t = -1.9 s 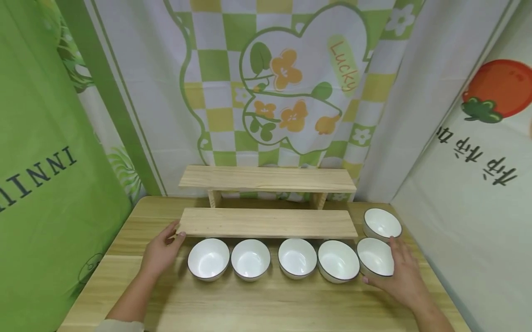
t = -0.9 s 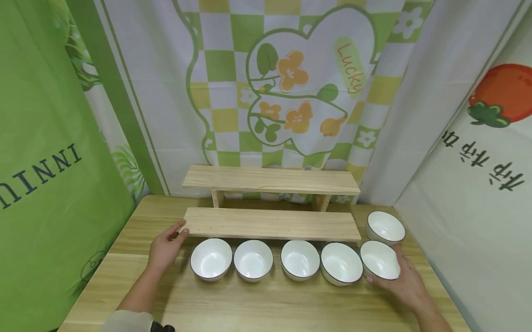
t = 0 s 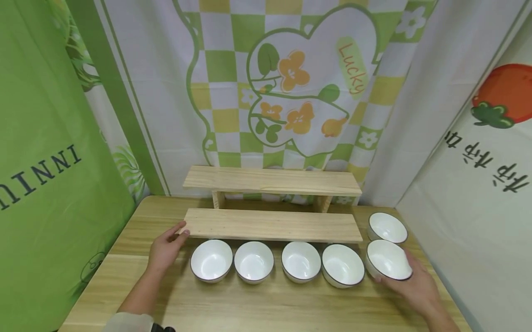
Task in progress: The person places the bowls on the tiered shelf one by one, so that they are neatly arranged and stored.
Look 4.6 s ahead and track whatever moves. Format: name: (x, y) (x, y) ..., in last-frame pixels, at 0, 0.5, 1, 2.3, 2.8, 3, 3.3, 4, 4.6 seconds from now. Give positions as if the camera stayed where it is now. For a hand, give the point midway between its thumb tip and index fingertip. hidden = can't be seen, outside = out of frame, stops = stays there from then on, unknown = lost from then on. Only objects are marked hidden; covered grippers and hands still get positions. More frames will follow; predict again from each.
white bowl with dark rim: (388, 261) (390, 255) (383, 241) (351, 215) (340, 208) (336, 205) (328, 201) (307, 193) (292, 187)
right hand: (394, 261) (395, 254) (389, 239) (359, 212) (347, 205) (343, 203) (335, 199) (315, 190) (299, 186)

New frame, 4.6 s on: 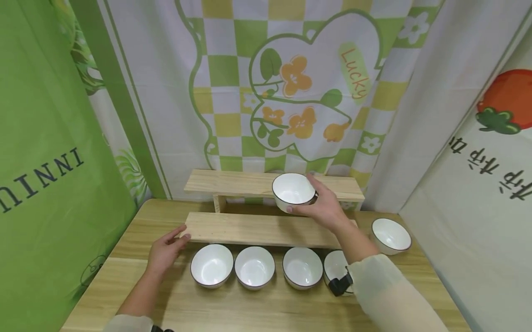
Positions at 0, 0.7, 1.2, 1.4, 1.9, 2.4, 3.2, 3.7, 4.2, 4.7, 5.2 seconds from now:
white bowl with dark rim: (293, 192) (279, 188) (268, 185) (265, 184) (256, 182) (248, 179) (238, 175) stops
right hand: (301, 190) (288, 186) (277, 184) (274, 182) (264, 180) (259, 176) (255, 175) (256, 176) (265, 177) (280, 176) (291, 179)

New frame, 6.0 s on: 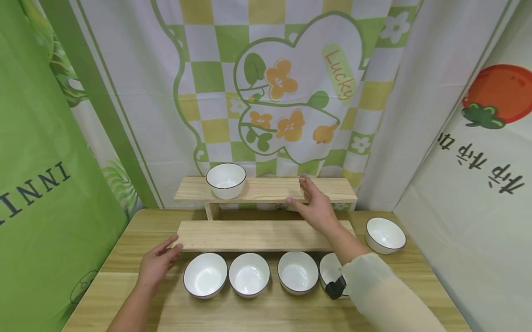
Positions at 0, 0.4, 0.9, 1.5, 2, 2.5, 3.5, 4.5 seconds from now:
right hand: (299, 186) (312, 186) (328, 186) (341, 188) (351, 192) (357, 196) (379, 211) (390, 227)

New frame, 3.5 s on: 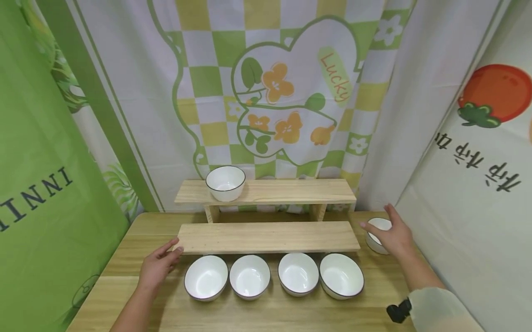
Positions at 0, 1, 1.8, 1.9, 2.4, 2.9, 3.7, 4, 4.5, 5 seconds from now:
white bowl with dark rim: (382, 235) (383, 234) (385, 235) (385, 235) (384, 235) (384, 235) (388, 233) (391, 231) (393, 228) (392, 222)
right hand: (378, 211) (389, 227) (392, 234) (392, 234) (393, 235) (393, 235) (398, 232) (401, 230) (404, 226) (402, 221)

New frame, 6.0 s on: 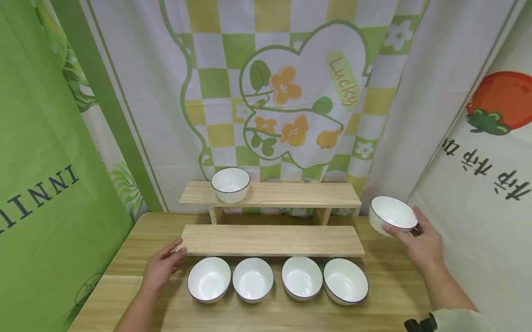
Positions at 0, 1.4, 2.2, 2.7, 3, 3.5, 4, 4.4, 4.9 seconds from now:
white bowl with dark rim: (393, 216) (365, 202) (346, 198) (333, 196) (326, 194) (318, 194) (307, 192) (299, 190) (290, 188)
right hand: (403, 215) (376, 200) (355, 196) (342, 195) (336, 192) (327, 192) (317, 190) (309, 188) (300, 187)

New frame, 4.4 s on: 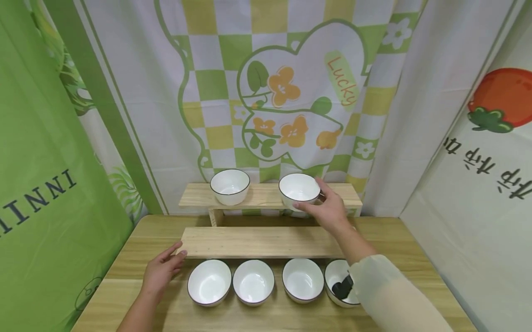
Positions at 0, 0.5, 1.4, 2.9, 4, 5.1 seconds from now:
white bowl with dark rim: (299, 191) (290, 190) (280, 186) stops
right hand: (309, 189) (300, 188) (291, 184) (296, 186) (316, 196) (331, 208)

